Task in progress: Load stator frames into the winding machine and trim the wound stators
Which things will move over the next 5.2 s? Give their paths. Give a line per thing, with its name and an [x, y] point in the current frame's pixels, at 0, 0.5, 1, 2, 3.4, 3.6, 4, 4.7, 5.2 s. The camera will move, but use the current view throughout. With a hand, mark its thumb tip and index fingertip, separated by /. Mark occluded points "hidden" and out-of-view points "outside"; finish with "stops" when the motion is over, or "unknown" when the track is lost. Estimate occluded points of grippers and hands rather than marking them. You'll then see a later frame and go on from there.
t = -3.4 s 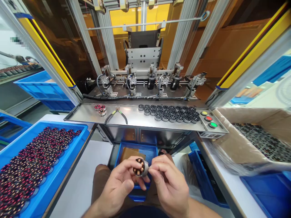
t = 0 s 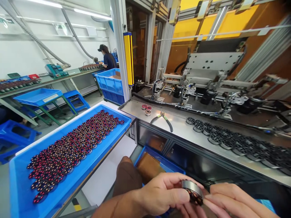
copper-wound stator: [193, 192] [192, 202] [190, 191] [185, 176] [193, 191] [190, 193] [189, 199] [144, 161] [147, 164]
green and black cutting pliers: [162, 119] [162, 119] [162, 119] [162, 119] [162, 119] [162, 119] [162, 119] [160, 117] [181, 128]
left hand: [188, 203]/[199, 194] [179, 180]/[196, 208] [178, 169]/[206, 206] [188, 192]/[185, 172] [192, 205]/[194, 183] [187, 203]/[196, 186] [182, 206]/[205, 197] [146, 167]/[144, 155] [145, 163]/[148, 157]

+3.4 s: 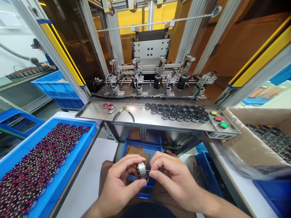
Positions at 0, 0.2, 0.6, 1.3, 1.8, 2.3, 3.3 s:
copper-wound stator: [141, 170] [140, 173] [138, 180] [103, 165] [102, 167] [122, 159] [124, 165]
green and black cutting pliers: [124, 113] [124, 113] [124, 113] [120, 112] [138, 116] [140, 132] [145, 186]
left hand: [144, 181]/[142, 163] [141, 181]/[142, 165] [137, 187]/[145, 172] [106, 169]/[104, 157] [98, 168]/[104, 159] [121, 164]/[122, 153] [125, 171]/[123, 158]
right hand: [149, 173]/[153, 179] [157, 168]/[162, 175] [146, 180]/[150, 184] [115, 118]/[123, 109] [134, 114]/[134, 114] unknown

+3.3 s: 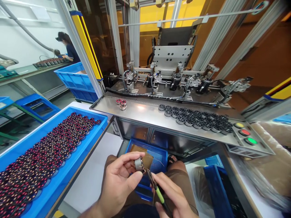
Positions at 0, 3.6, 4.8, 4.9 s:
copper-wound stator: [139, 164] [99, 166] hidden hidden
green and black cutting pliers: [158, 191] [155, 161] [141, 108] [143, 111]
left hand: [140, 171]/[138, 157] [99, 171]/[96, 160] [112, 104]/[110, 102] [118, 104]/[117, 102]
right hand: [162, 198]/[153, 174] [157, 160]/[150, 143] [141, 110]/[142, 106] [143, 108]/[145, 103]

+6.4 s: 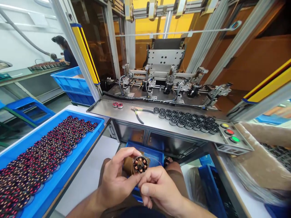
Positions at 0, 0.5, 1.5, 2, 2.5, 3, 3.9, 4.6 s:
copper-wound stator: [140, 165] [142, 166] [144, 169] [142, 168] [142, 174] stops
left hand: [139, 172]/[132, 151] [142, 178]/[137, 151] [142, 178]/[144, 161] [150, 184]/[144, 162] [144, 181]/[144, 165] [144, 180]/[144, 164] [143, 182]/[146, 164] [147, 188]/[149, 166]
right hand: [141, 193]/[139, 193] [151, 169]/[154, 178] [156, 176]/[157, 177] [153, 174]/[156, 182] [154, 167]/[152, 176] [154, 164]/[154, 171] [156, 175]/[155, 178] [157, 187]/[155, 173]

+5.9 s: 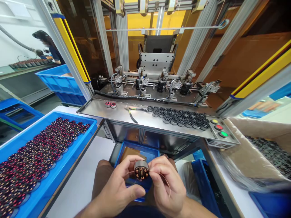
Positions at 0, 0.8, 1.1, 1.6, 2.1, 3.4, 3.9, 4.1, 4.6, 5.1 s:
copper-wound stator: [141, 170] [142, 179] [142, 174] [140, 175] [141, 184] [141, 189] [134, 183] [134, 186] [135, 192] [139, 171]
left hand: [144, 192]/[143, 161] [128, 195]/[134, 166] [139, 184]/[142, 171] [140, 184]/[137, 170] [132, 171]/[145, 174] [129, 169]/[147, 180] [123, 181]/[134, 169] unknown
right hand: [154, 173]/[151, 177] [154, 176]/[151, 181] [155, 178]/[152, 184] [148, 168]/[147, 178] [154, 181]/[149, 184] [153, 190]/[147, 192] unknown

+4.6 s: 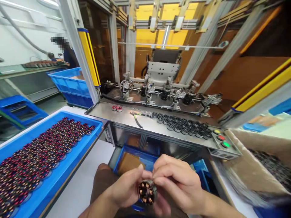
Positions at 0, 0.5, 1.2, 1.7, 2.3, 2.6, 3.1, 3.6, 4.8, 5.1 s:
copper-wound stator: [147, 191] [151, 172] [146, 164] [153, 172] [150, 171] [148, 173] [147, 180] [132, 188] [121, 162] [138, 161]
green and black cutting pliers: [137, 117] [137, 117] [137, 117] [137, 117] [137, 117] [137, 117] [137, 117] [137, 117] [151, 184] [156, 192]
left hand: [140, 166]/[154, 186] [150, 188]/[143, 165] [146, 175]/[144, 162] [150, 187]/[147, 161] [151, 182]/[151, 162] [148, 182]/[151, 165] [144, 190]/[152, 170] [129, 197]/[137, 181] [118, 160]/[120, 156] [139, 167]/[138, 153]
right hand: [158, 179]/[154, 184] [163, 170]/[160, 175] [161, 171]/[151, 181] [154, 181]/[156, 164] [160, 174]/[161, 182] [164, 170]/[166, 179] [158, 182]/[161, 187] [151, 171]/[147, 176] [153, 198]/[147, 172] [159, 203]/[153, 177]

